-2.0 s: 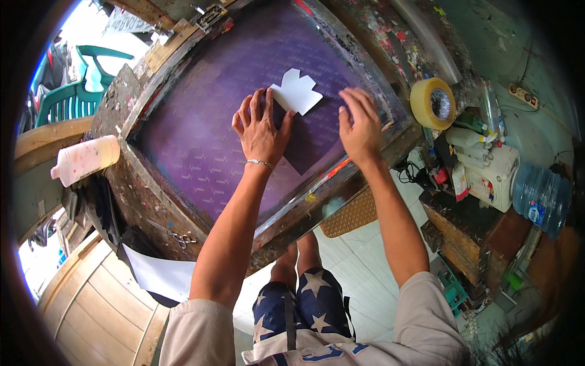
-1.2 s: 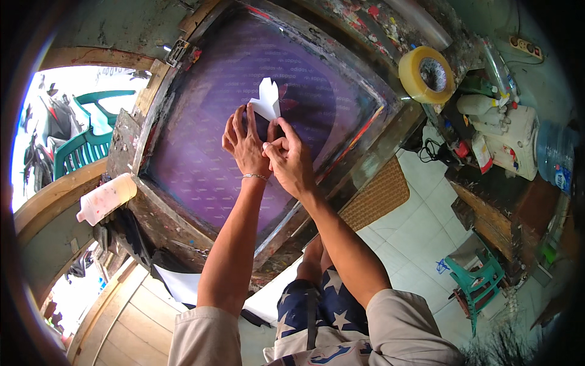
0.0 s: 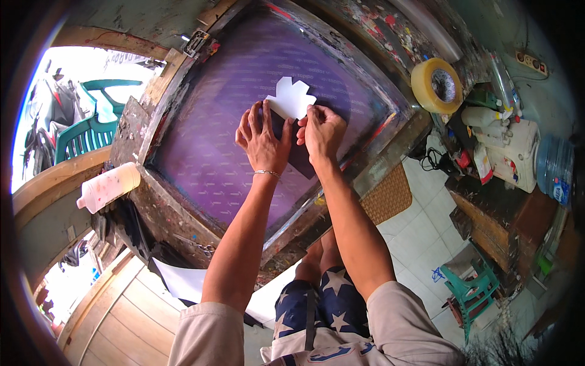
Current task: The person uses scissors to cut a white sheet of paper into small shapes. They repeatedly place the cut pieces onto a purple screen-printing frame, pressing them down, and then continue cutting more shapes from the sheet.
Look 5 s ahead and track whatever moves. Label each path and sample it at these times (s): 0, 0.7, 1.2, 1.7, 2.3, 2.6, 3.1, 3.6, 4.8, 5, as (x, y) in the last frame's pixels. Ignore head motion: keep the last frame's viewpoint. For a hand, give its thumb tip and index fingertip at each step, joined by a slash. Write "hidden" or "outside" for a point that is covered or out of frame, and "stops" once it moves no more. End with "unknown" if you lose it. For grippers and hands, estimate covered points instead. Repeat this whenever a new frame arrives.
small white paper cutout: (292, 98) (230, 150) (190, 267) (199, 300) (203, 290) (201, 287) (196, 288) (195, 290) (200, 290) (203, 290)
metal scissors: (198, 245) (198, 245) (198, 245) (198, 245) (203, 230) (206, 235) (234, 311) (230, 309) stops
left hand: (289, 121)/(265, 101) (241, 182)/(245, 174) (202, 277)/(207, 277) (211, 308)/(213, 305) (213, 300)/(216, 297) (210, 300)/(214, 295) (206, 299)/(211, 293) (205, 301)/(210, 297) (211, 301)/(215, 299) (212, 301)/(216, 298)
right hand: (310, 106)/(306, 109) (252, 165)/(249, 169) (206, 269)/(206, 270) (238, 276)/(234, 269) (221, 232)/(222, 229) (218, 237)/(224, 229) (255, 316)/(252, 305) (251, 315)/(251, 306) stops

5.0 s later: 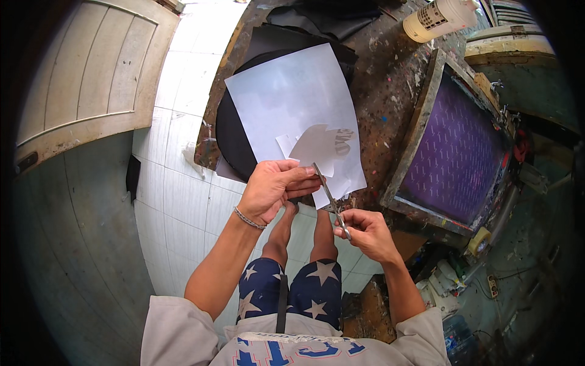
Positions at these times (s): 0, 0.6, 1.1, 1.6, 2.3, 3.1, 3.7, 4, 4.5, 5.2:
small white paper cutout: (320, 148) (317, 139) (320, 142) (326, 146) (330, 148) (324, 155) (320, 157) (305, 152) (315, 152) (317, 139)
metal scissors: (333, 203) (337, 209) (337, 210) (334, 206) (334, 205) (334, 208) (332, 210) (332, 215) (336, 207) (328, 218)
left hand: (309, 170)/(313, 173) (306, 165)/(313, 168) (307, 167)/(310, 169) (312, 172)/(316, 174) (314, 172)/(320, 173) (305, 157)/(314, 161) (306, 158)/(316, 162) (288, 157)/(296, 160) (297, 153)/(305, 155) (304, 155)/(309, 155)
right hand: (336, 231)/(336, 226) (337, 237)/(336, 231) (338, 239)/(337, 233) (332, 234)/(330, 227) (333, 233)/(331, 227) (337, 236)/(336, 233) (337, 235)/(337, 233) (331, 231)/(328, 225) (335, 231)/(336, 227) (321, 243)/(322, 235)

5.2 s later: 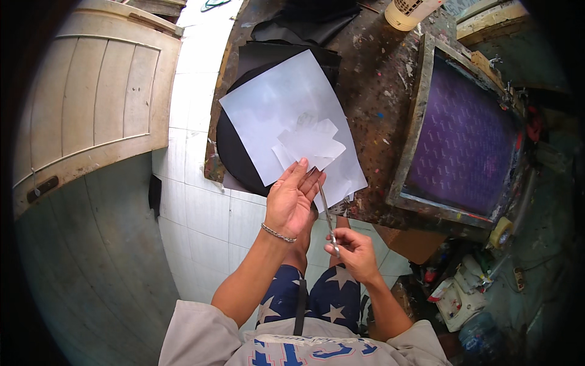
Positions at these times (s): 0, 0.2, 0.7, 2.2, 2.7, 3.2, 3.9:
small white paper cutout: (311, 144) (316, 146) (317, 146) (315, 147) (325, 153) (333, 165) (334, 170)
metal scissors: (329, 221) (328, 215) (327, 210) (327, 209) (353, 219) (348, 220) (348, 220)
left hand: (300, 161)/(306, 160) (306, 166)/(310, 165) (306, 165)/(309, 166) (303, 167)/(306, 165) (305, 165)/(306, 159) (313, 172)/(311, 165) (314, 176)/(318, 178)
right hand: (326, 246)/(327, 237) (321, 238)/(322, 230) (319, 236)/(320, 228) (322, 235)/(323, 229) (355, 247)/(355, 240) stops

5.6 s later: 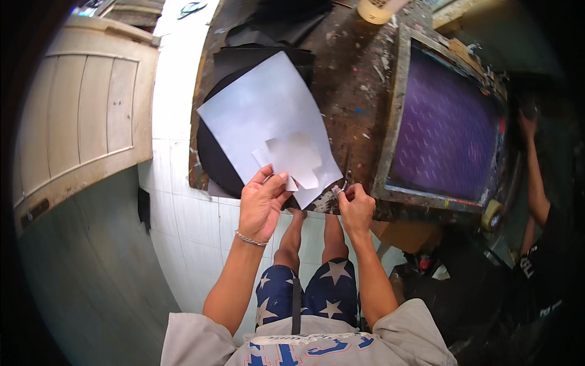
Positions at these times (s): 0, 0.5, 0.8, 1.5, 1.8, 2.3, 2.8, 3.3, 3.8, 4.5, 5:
small white paper cutout: (294, 160) (290, 158) (313, 170) (267, 119) (257, 161) (411, 191) (458, 150) (459, 149) stops
left hand: (279, 172)/(279, 164) (283, 178)/(285, 171) (309, 190)/(311, 181) (264, 147)/(264, 133) (243, 185)/(248, 173) (397, 193)/(392, 198) (450, 158)/(460, 151) (450, 157)/(459, 137) unknown
right hand: (340, 189)/(349, 190) (332, 186)/(339, 180) (316, 196)/(312, 195) (349, 197)/(344, 199) (332, 174)/(331, 174) (417, 197)/(411, 189) (459, 152)/(458, 153) (461, 151)/(460, 156) (463, 148)/(463, 156) (458, 154)/(464, 146) (459, 154)/(464, 144)

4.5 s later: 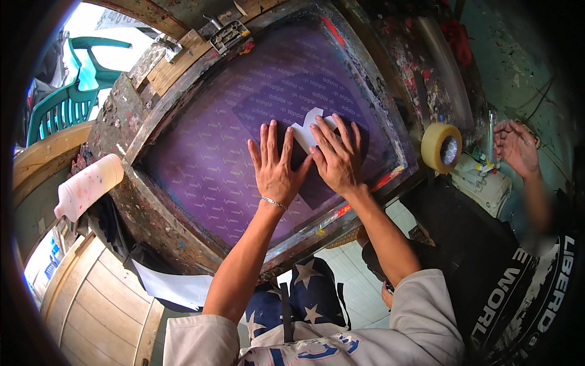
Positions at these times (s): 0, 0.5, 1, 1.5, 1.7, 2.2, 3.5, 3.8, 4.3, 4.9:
right hand: (313, 147)/(314, 127) (314, 144)/(313, 124) (332, 136)/(325, 125) (332, 134)/(324, 125) (331, 133)/(324, 125) (332, 133)/(324, 124) (321, 131)/(309, 113) (321, 132)/(310, 111) (321, 135)/(311, 113) (321, 138)/(312, 114)

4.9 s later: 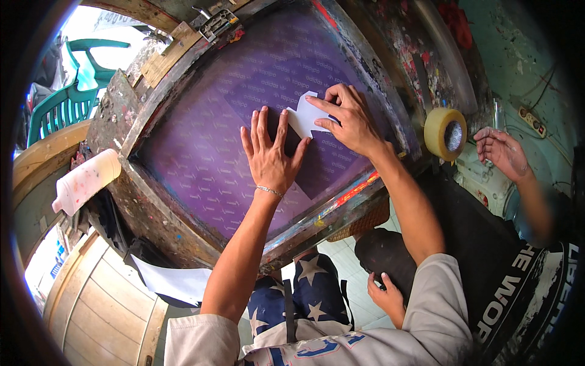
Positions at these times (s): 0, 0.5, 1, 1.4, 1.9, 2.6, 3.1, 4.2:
right hand: (318, 125)/(308, 100) (318, 124)/(308, 100) (319, 126)/(308, 101) (321, 127)/(311, 96) stops

